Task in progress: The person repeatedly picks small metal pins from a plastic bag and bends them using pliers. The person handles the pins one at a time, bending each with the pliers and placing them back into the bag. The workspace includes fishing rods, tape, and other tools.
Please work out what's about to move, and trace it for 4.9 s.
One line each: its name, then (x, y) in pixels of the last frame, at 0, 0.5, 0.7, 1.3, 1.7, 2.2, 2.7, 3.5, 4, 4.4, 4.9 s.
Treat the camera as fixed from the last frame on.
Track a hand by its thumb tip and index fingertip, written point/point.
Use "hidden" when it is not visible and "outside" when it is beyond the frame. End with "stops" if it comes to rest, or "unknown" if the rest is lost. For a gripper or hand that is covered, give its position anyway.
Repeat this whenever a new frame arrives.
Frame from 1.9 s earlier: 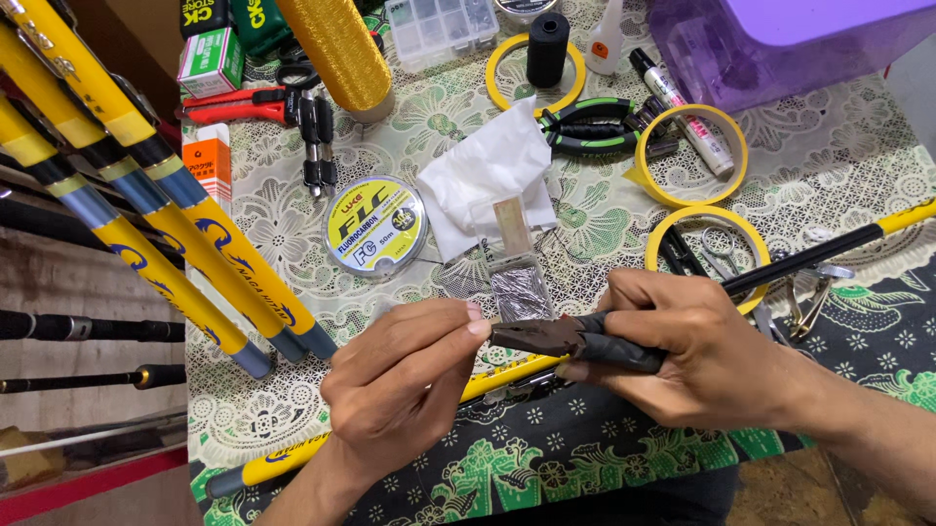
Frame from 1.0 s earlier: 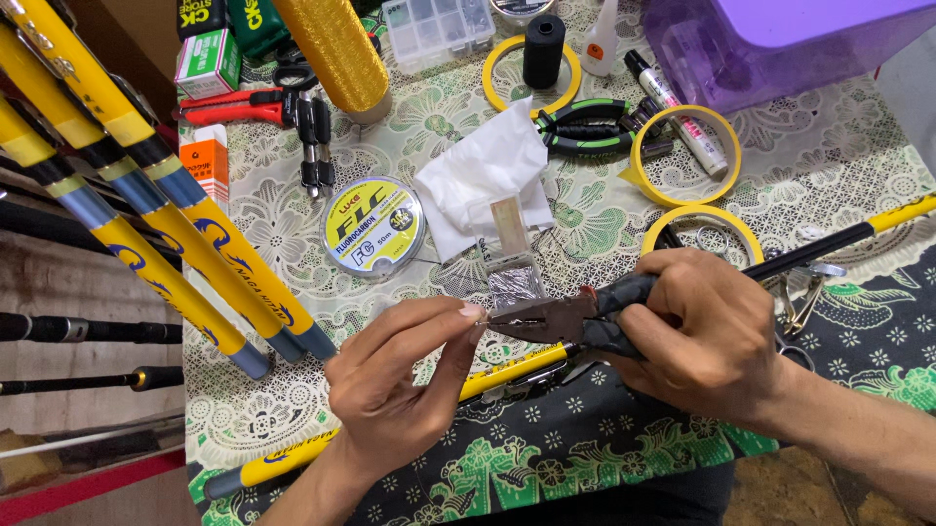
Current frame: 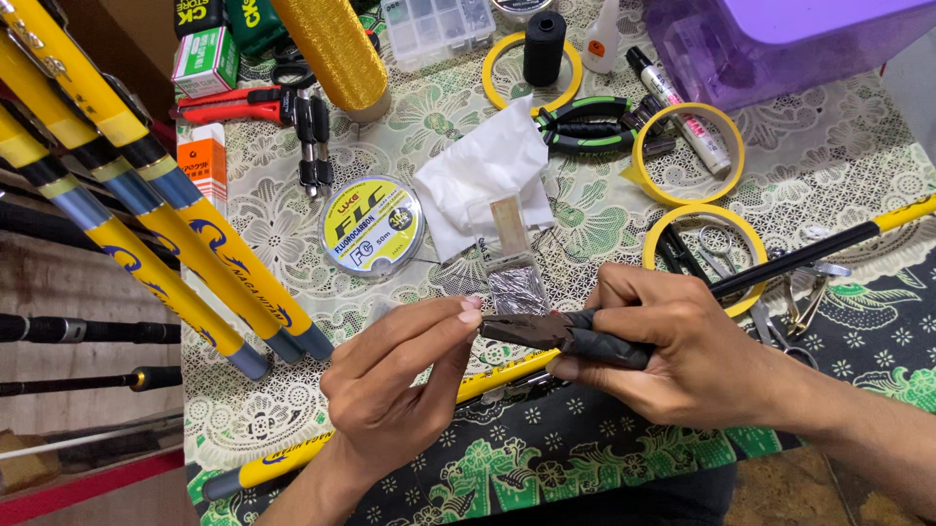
black-handled combination pliers: (573, 335) (577, 336) (580, 339) (601, 314) (601, 310) (593, 309) (565, 347) (566, 376) (575, 352) (585, 302) (575, 303)
small clear plastic box: hidden (387, 313) (387, 313) hidden hidden hidden (434, 357) (457, 402) (429, 324) (418, 292) hidden
left hand: (467, 323)/(473, 319) (470, 326)/(477, 322) (469, 326)/(477, 323) (469, 301)/(462, 268) (451, 288)/(432, 269) (436, 323)/(392, 306) (439, 308)/(450, 300) (471, 334)/(482, 347) (504, 302)/(499, 314) (442, 268)/(419, 271) (427, 293)/(390, 290)
right hand: (555, 374)/(608, 364) (556, 376)/(618, 349) (565, 380)/(599, 319) (616, 328)/(590, 308) (610, 324)/(593, 302) (597, 319)/(586, 306) (559, 366)/(565, 339) (567, 398)/(564, 368) (559, 378)/(573, 349) (574, 330)/(584, 285) (563, 339)/(625, 313)

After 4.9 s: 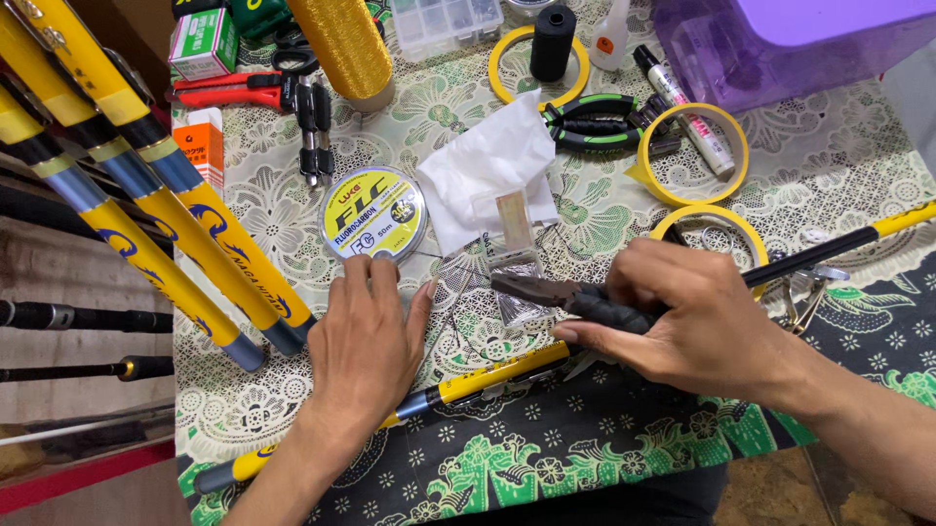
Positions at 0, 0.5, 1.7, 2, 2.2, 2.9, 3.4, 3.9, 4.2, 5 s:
black-handled combination pliers: (581, 300) (588, 291) (586, 306) (583, 326) (583, 326) (584, 326) (586, 336) (575, 333) (580, 323) (574, 329)
left hand: (428, 287)/(390, 283) (491, 297)/(466, 266) (507, 312)/(497, 283) (507, 319)/(494, 296) (504, 314)/(495, 293) (510, 314)/(492, 289) (504, 317)/(498, 306) (481, 303)/(483, 294) (495, 307)/(491, 280) (491, 303)/(486, 284)
right hand: (567, 335)/(630, 311) (577, 322)/(653, 320) (566, 341)/(643, 338) (567, 362)/(650, 360) (566, 361)/(653, 358) (569, 360)/(658, 356) (575, 373)/(655, 372) (568, 367)/(650, 376) (574, 355)/(641, 389) (572, 357)/(626, 404)

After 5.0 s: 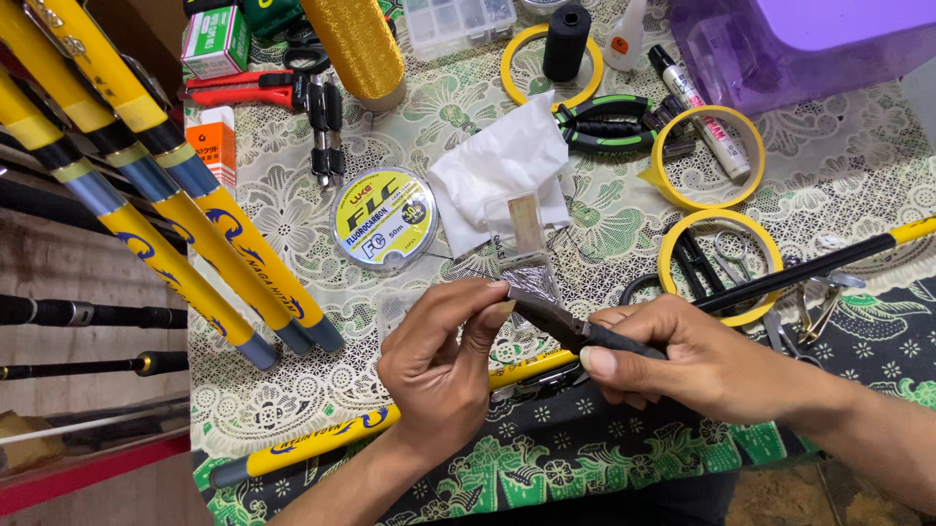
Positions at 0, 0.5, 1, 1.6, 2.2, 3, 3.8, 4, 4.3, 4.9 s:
black-handled combination pliers: (586, 335) (583, 341) (586, 340) (597, 328) (599, 314) (601, 314) (604, 305) (618, 284) (619, 283) (618, 270)
left hand: (504, 309)/(500, 290) (502, 306)/(500, 296) (503, 303)/(501, 292) (492, 308)/(491, 306) (492, 309)/(492, 308) (494, 304)/(498, 305) (482, 286)/(486, 281) (469, 277)/(471, 263) (448, 291)/(457, 282) (430, 295)/(451, 281)
right hand: (585, 363)/(638, 410) (584, 374)/(619, 422) (584, 374)/(623, 422) (588, 367)/(648, 378) (574, 348)/(656, 341) (586, 331)/(656, 333) (583, 338)/(662, 341) (595, 317)/(668, 326) (596, 315)/(667, 321) (598, 305)/(674, 313)

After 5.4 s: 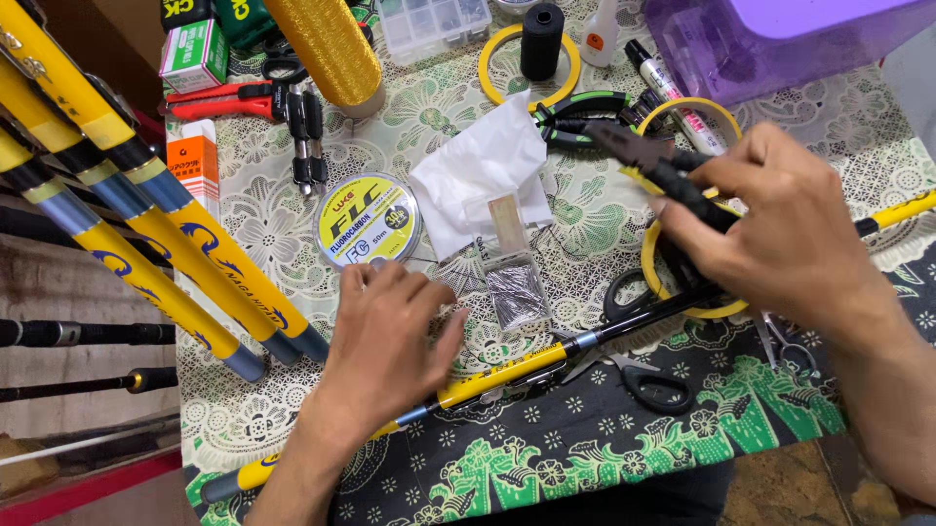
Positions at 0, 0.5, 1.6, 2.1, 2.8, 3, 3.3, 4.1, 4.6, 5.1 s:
black-handled combination pliers: (665, 168) (680, 152) (699, 157) stops
small metal pin: hidden hidden (448, 263) (464, 257) (480, 273) (481, 273) (476, 270) (503, 288) (504, 288) hidden
left hand: (468, 322)/(446, 313) (448, 329)/(447, 313) (453, 284)/(455, 296) (456, 278)/(464, 275) (472, 289)/(481, 285) (473, 290)/(482, 286) (467, 287)/(480, 287) (497, 311)/(500, 295) (500, 313)/(499, 295) (503, 312)/(491, 290)
right hand: (658, 214)/(696, 189) (676, 187)/(703, 165) (525, 303)/(524, 289) (508, 293)/(504, 285) (524, 280)/(511, 277) (525, 276)/(513, 271) (526, 248)/(504, 244) (522, 290)/(521, 278) (522, 296)/(532, 286) (514, 304)/(530, 306)

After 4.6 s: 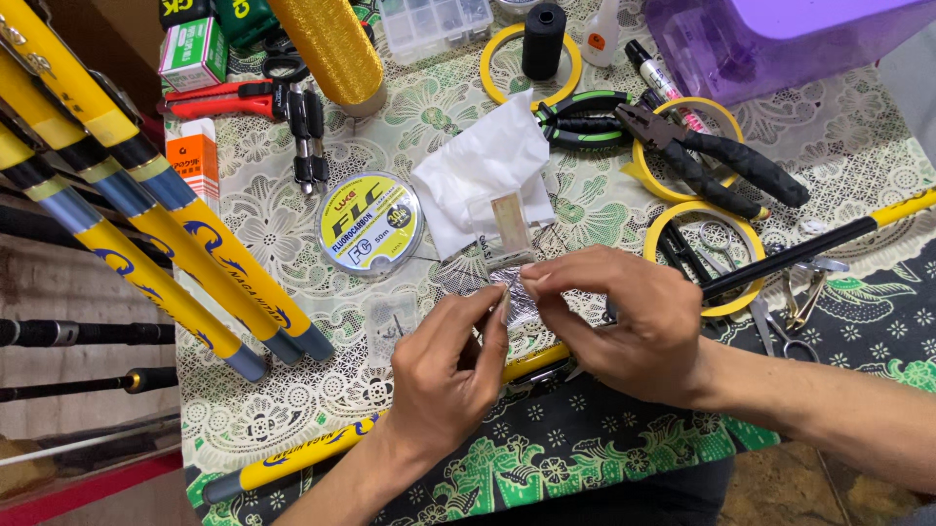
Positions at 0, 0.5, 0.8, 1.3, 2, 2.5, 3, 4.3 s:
left hand: (504, 310)/(504, 292) (507, 309)/(496, 287) (507, 313)/(503, 284) (505, 316)/(504, 283) (498, 312)/(503, 280) (494, 318)/(510, 287) (487, 315)/(508, 286) (499, 338)/(510, 304)
right hand: (527, 293)/(538, 282) (519, 300)/(535, 302) (519, 302)/(533, 304) (523, 299)/(536, 298) (522, 297)/(531, 293) (560, 277)/(554, 270) (555, 284)/(550, 279) (532, 324)/(518, 311)

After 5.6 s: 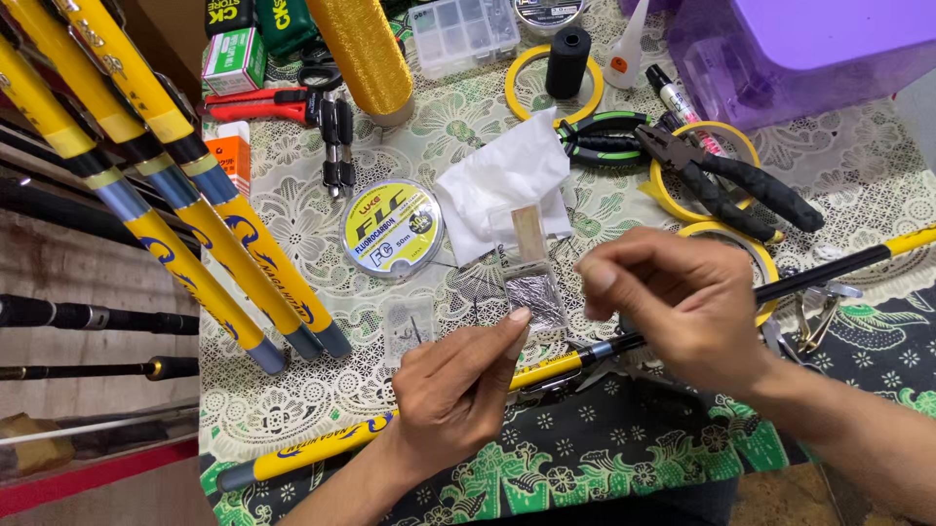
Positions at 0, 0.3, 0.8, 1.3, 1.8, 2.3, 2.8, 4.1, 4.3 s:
black-handled combination pliers: (720, 175) (720, 175) (701, 167) (697, 163) (604, 316) (596, 330) (599, 333) (596, 349) (596, 348)
left hand: (522, 342)/(521, 315) (526, 342)/(527, 314) (513, 336)/(508, 310) (471, 308)/(457, 281) (490, 344)/(483, 329) (494, 347)/(493, 333) (492, 351)/(497, 337) (485, 337)/(498, 336) (485, 334)/(498, 337)
right hand: (593, 276)/(582, 280) (689, 153)/(687, 139) (676, 195)/(715, 155) (661, 193)/(705, 136) (591, 354)/(654, 330) (590, 367)/(646, 341) (591, 366)/(660, 344) (580, 386)/(641, 373) (586, 375)/(637, 362)

